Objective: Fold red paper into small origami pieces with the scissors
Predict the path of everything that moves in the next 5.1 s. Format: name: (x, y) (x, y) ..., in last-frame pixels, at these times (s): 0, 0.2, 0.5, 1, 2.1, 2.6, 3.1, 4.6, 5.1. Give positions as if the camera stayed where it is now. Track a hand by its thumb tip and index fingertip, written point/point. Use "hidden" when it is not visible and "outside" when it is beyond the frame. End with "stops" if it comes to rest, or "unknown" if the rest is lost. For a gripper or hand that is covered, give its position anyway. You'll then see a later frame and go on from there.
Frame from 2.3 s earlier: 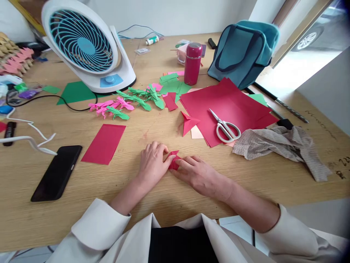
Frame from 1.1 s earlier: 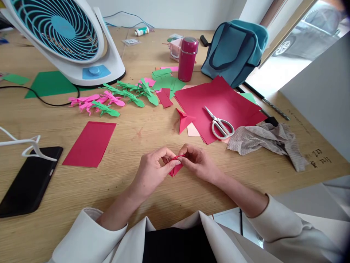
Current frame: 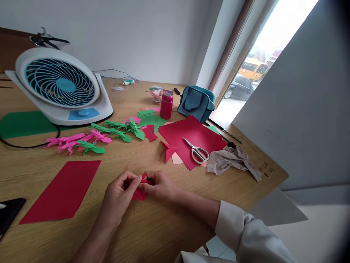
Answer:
small folded red origami paper: (139, 189) (140, 187) (135, 184) (135, 181) (145, 173) (145, 173) (146, 181) (153, 196) (153, 192)
left hand: (144, 177)/(137, 185) (142, 176)/(136, 184) (135, 173)/(127, 179) (133, 171)/(128, 178) (139, 173)/(137, 181) (139, 173)/(137, 181) (144, 177)/(144, 184) (149, 190)/(154, 190) (148, 203)/(157, 193)
right hand: (133, 191)/(144, 189) (134, 196)/(144, 192) (137, 198)/(143, 195) (139, 195)/(145, 195) (140, 188)/(151, 195) unknown

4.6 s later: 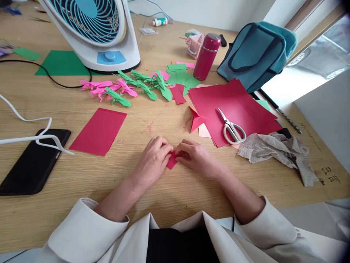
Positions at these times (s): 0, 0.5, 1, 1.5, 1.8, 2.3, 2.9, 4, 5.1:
left hand: (169, 153)/(174, 155) (166, 165)/(176, 158) (165, 166)/(178, 159) (174, 157)/(176, 159) (174, 156)/(175, 159) (173, 155)/(173, 158) (172, 155)/(172, 157) (174, 155)/(173, 156) (169, 160)/(178, 155)
right hand: (179, 157)/(178, 157) (181, 162)/(178, 161) (184, 165)/(179, 164) (184, 160)/(181, 162) (182, 159)/(183, 162) (182, 157)/(184, 161) (183, 156)/(186, 160) (186, 157)/(181, 159) (188, 169)/(181, 162)

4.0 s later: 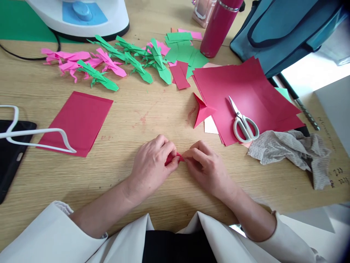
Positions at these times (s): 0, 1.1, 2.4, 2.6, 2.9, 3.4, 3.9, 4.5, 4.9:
small folded red origami paper: (173, 158) (174, 162) (173, 164) (168, 171) (166, 180) (170, 166) (168, 154) (168, 152) (168, 151)
left hand: (174, 156)/(172, 157) (167, 161)/(179, 156) (177, 160)/(175, 157) (173, 162)/(173, 158) (171, 168)/(169, 167) (181, 153)/(170, 149) (170, 146)/(162, 148) stops
right hand: (189, 159)/(183, 161) (190, 172)/(181, 163) (194, 168)/(186, 160) (196, 168)/(187, 160) (195, 168)/(186, 159) (168, 162)/(173, 159) (162, 153)/(166, 155) (165, 151)/(170, 152) (164, 151)/(169, 151)

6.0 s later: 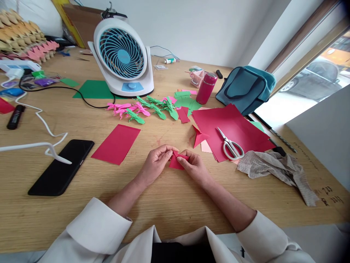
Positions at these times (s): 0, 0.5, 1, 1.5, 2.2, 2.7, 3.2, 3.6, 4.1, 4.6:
small folded red origami paper: (177, 160) (177, 163) (178, 163) (178, 163) (177, 161) (177, 162) (179, 162) (178, 160) (175, 154) (173, 150)
left hand: (174, 152)/(178, 153) (178, 157)/(179, 156) (178, 157)/(176, 158) (177, 158)/(176, 155) (177, 157)/(176, 158) (176, 155)/(180, 156) (179, 158)/(179, 156) (178, 157)/(175, 159) (173, 158)/(176, 161) (175, 159)/(175, 164)
right hand: (177, 157)/(179, 162) (178, 157)/(178, 163) (177, 158)/(177, 163) (177, 159)/(176, 163) (178, 156)/(178, 161) (177, 158)/(181, 159) (177, 158)/(179, 160) (176, 160)/(177, 162) (182, 155)/(183, 149) (179, 158)/(180, 162)

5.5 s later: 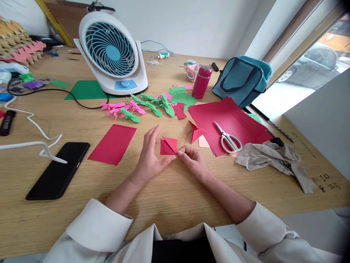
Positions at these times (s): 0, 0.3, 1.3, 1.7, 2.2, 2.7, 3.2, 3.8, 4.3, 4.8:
small folded red origami paper: (168, 146) (172, 151) (166, 160) (168, 158) (163, 155) (167, 156) (174, 162) (175, 162) stops
left hand: (175, 155)/(165, 129) (172, 155)/(180, 153) (175, 156)/(172, 153) (176, 156)/(174, 156) (170, 150)/(166, 152) (174, 155)/(171, 157) (174, 156)/(171, 161) (175, 156)/(173, 161) (174, 155)/(174, 155) (176, 157)/(174, 158)

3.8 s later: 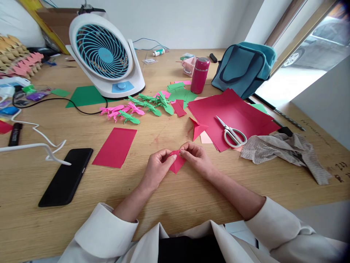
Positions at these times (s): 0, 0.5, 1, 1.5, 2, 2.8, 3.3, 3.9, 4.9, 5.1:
left hand: (176, 155)/(175, 160) (176, 154)/(175, 154) (178, 157)/(176, 157) (177, 156)/(175, 156) (177, 155)/(176, 156) (176, 154)/(174, 157) (173, 152)/(171, 157) (175, 155)/(177, 153) (174, 155)/(174, 155) (174, 155)/(174, 155)
right hand: (179, 150)/(181, 154) (179, 150)/(181, 152) (177, 153)/(179, 154) (177, 154)/(180, 154) (176, 155)/(180, 155) (175, 159)/(179, 163) (175, 161)/(178, 163) (176, 157)/(176, 159) stops

